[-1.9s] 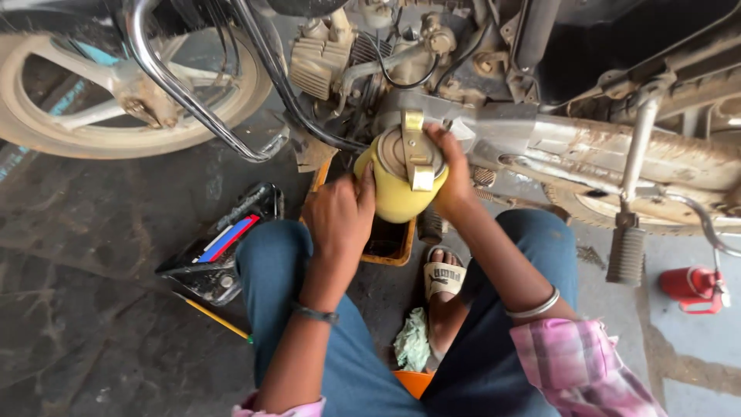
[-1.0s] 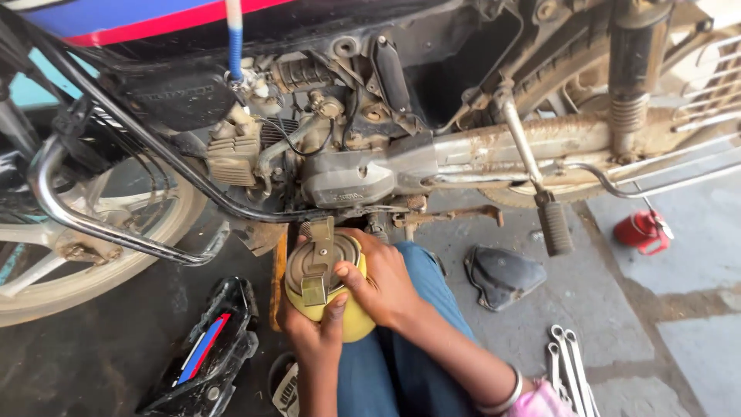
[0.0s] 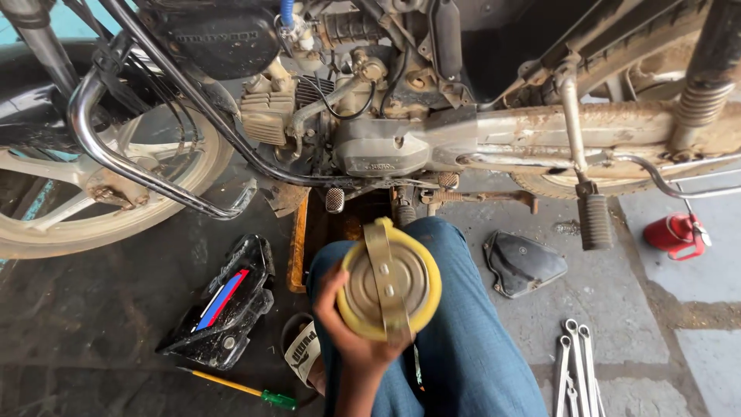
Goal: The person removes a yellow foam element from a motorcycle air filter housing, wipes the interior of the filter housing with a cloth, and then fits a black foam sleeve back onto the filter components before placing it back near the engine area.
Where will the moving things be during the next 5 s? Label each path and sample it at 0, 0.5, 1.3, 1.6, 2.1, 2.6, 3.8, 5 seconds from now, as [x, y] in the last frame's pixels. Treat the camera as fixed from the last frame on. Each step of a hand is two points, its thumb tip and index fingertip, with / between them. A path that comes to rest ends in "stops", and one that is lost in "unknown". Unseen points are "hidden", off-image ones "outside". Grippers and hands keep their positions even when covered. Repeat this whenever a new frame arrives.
yellow foam air filter with metal cap: [388, 284] [381, 343] outside stops
black foam sleeve: hidden [519, 65] [337, 206] [306, 224] [339, 265] [340, 260] [338, 230] [344, 282]
left hand: [416, 329]/[344, 273] [419, 396]/[342, 310] outside [348, 279]/[333, 263] [275, 236]/[292, 228] [313, 243]/[304, 244] [285, 267]/[288, 242] [291, 299]/[296, 276]
right hand: [527, 111]/[555, 98] [564, 116]/[548, 111] [390, 207]/[361, 191] [386, 230]/[347, 208] [360, 247]/[347, 237] [375, 227]/[367, 229] [382, 236]/[373, 211] [400, 293]/[383, 275]

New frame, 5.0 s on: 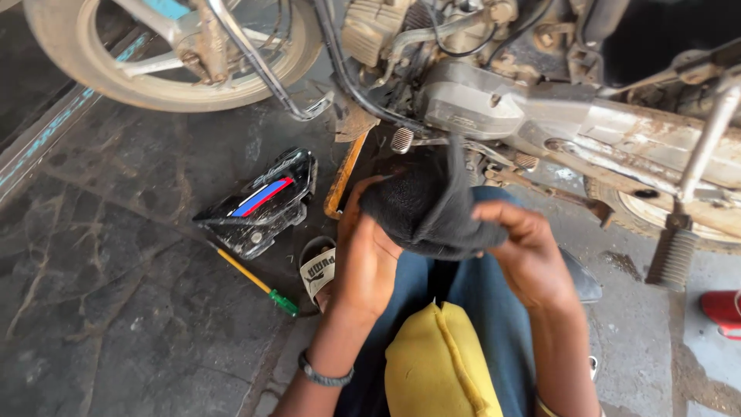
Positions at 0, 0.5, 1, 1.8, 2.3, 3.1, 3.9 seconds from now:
yellow foam air filter with metal cap: [440, 364] [440, 364] [440, 364] [440, 364] [464, 337] [464, 314] [464, 314]
black foam sleeve: [428, 206] [493, 270] [525, 360] outside outside outside [503, 410]
left hand: [375, 200]/[387, 181] [439, 316]/[460, 272] [484, 402]/[452, 364] outside/[425, 396] [488, 405]/[445, 326] outside/[439, 389] [468, 389]/[469, 377]
right hand: [475, 240]/[467, 216] [551, 249]/[526, 257] [555, 388]/[574, 352] outside [590, 374]/[586, 345] [561, 404]/[580, 399] [583, 369]/[555, 371]

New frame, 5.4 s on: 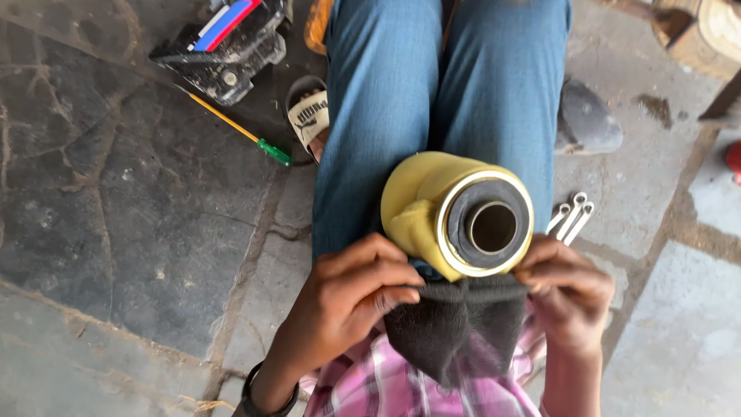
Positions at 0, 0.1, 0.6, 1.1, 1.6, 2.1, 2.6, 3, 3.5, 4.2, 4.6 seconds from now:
yellow foam air filter with metal cap: [457, 215] [457, 215] [457, 215] [457, 215] [457, 215] [436, 256] [439, 149] [405, 150] [408, 154] [387, 135] [437, 125]
black foam sleeve: [456, 328] [457, 319] [484, 258] [447, 264] [455, 239] [462, 181] [436, 40] [401, 49] [428, 44] [394, 21] [426, 32]
left hand: [420, 297]/[414, 279] [421, 273]/[421, 259] [422, 195]/[425, 184] [391, 195]/[397, 195] [393, 180]/[389, 174] [404, 221]/[370, 146] [402, 114]/[390, 87] [392, 131]/[368, 117] [442, 214]/[402, 111] [336, 161]/[324, 92] [446, 192]/[422, 147]
right hand: [533, 282]/[524, 279] [539, 260]/[531, 262] [537, 200]/[540, 186] [506, 196]/[495, 191] [485, 196]/[496, 172] [506, 135]/[511, 102] [499, 106]/[511, 86] [468, 117]/[477, 109] [457, 142]/[460, 128] [464, 113]/[480, 67] [495, 57]/[509, 50]

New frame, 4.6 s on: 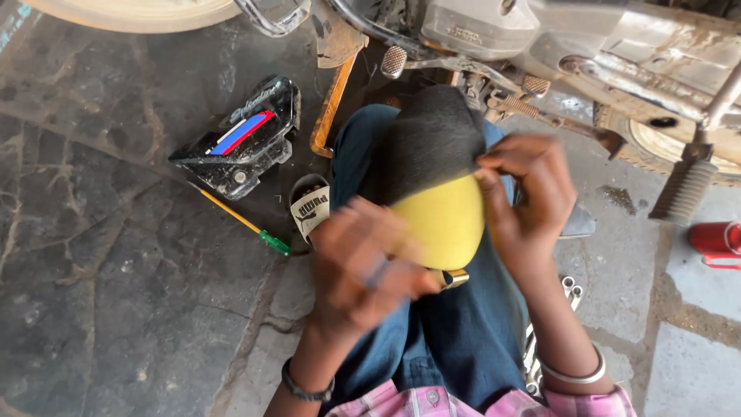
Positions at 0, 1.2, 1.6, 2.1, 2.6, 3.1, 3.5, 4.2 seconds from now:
yellow foam air filter with metal cap: [440, 222] [420, 264] [423, 273] [434, 239] [403, 236] [422, 240] [413, 242] [377, 196]
black foam sleeve: [426, 145] [435, 184] [444, 187] [442, 142] [439, 167] [426, 159] [414, 143] [432, 136]
left hand: [451, 280]/[428, 242] [443, 278]/[437, 265] [439, 277]/[440, 268] [397, 249]/[405, 231] [437, 267]/[434, 246] [417, 246]/[408, 229] [394, 254]/[373, 227] [426, 226]/[421, 219]
right hand: [484, 164]/[495, 161] [455, 272]/[462, 264] [461, 269]/[470, 260] [456, 210]/[471, 192] [436, 236]/[442, 227] [427, 268]/[428, 247] [434, 234]/[448, 188] [445, 234]/[443, 232]

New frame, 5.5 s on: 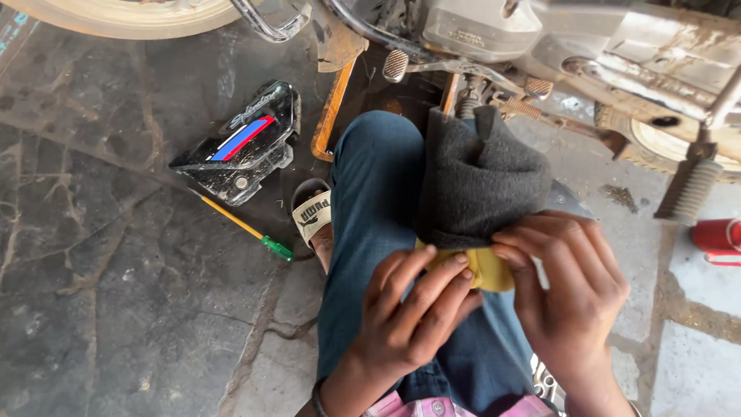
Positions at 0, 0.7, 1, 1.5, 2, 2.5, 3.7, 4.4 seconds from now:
yellow foam air filter with metal cap: [472, 266] [420, 283] [399, 290] [406, 282] [436, 263] [427, 250] [401, 228] [394, 238]
black foam sleeve: [480, 180] [484, 205] [438, 230] [429, 203] [397, 180] [382, 179] [387, 155] [406, 163]
left hand: [486, 293]/[472, 268] [449, 287]/[429, 269] [442, 207]/[435, 173] [372, 249]/[358, 222] [441, 289]/[416, 265] [447, 294]/[442, 279] [363, 241]/[340, 217] [393, 285]/[394, 274]
right hand: [507, 243]/[509, 235] [448, 301]/[454, 289] [420, 304]/[419, 295] [428, 288]/[433, 281] [461, 235]/[471, 184] [446, 204]/[446, 189] [460, 210]/[467, 169] [436, 223]/[437, 210]

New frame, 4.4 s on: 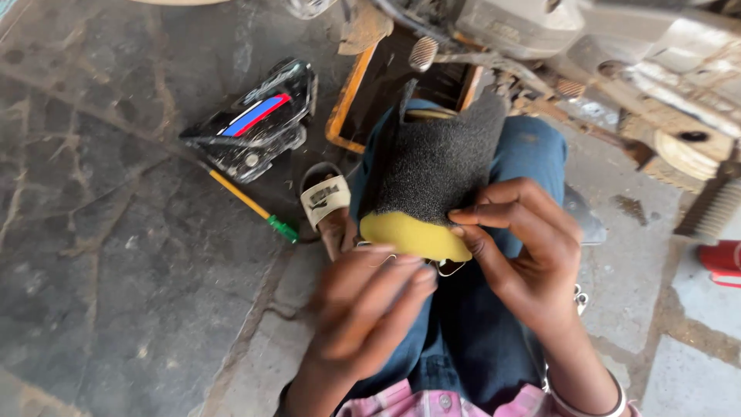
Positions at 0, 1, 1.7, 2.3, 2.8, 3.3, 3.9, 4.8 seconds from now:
yellow foam air filter with metal cap: [415, 236] [416, 242] [470, 226] [465, 246] [452, 253] [478, 249] [485, 257] [492, 272]
black foam sleeve: [434, 160] [379, 141] [478, 150] [471, 164] [457, 168] [481, 163] [455, 170] [463, 194]
left hand: [409, 284]/[413, 273] [366, 240]/[312, 193] [452, 232]/[429, 190] [439, 240]/[449, 229] [440, 277]/[437, 241] [405, 255]/[403, 222] [455, 249]/[469, 229] [454, 271]/[461, 263]
right hand: [459, 225]/[463, 211] [474, 202]/[441, 154] [498, 216]/[505, 193] [500, 236]/[506, 228] [492, 255]/[485, 235] [517, 239]/[542, 209] [495, 246]/[504, 225] [520, 270]/[506, 253]

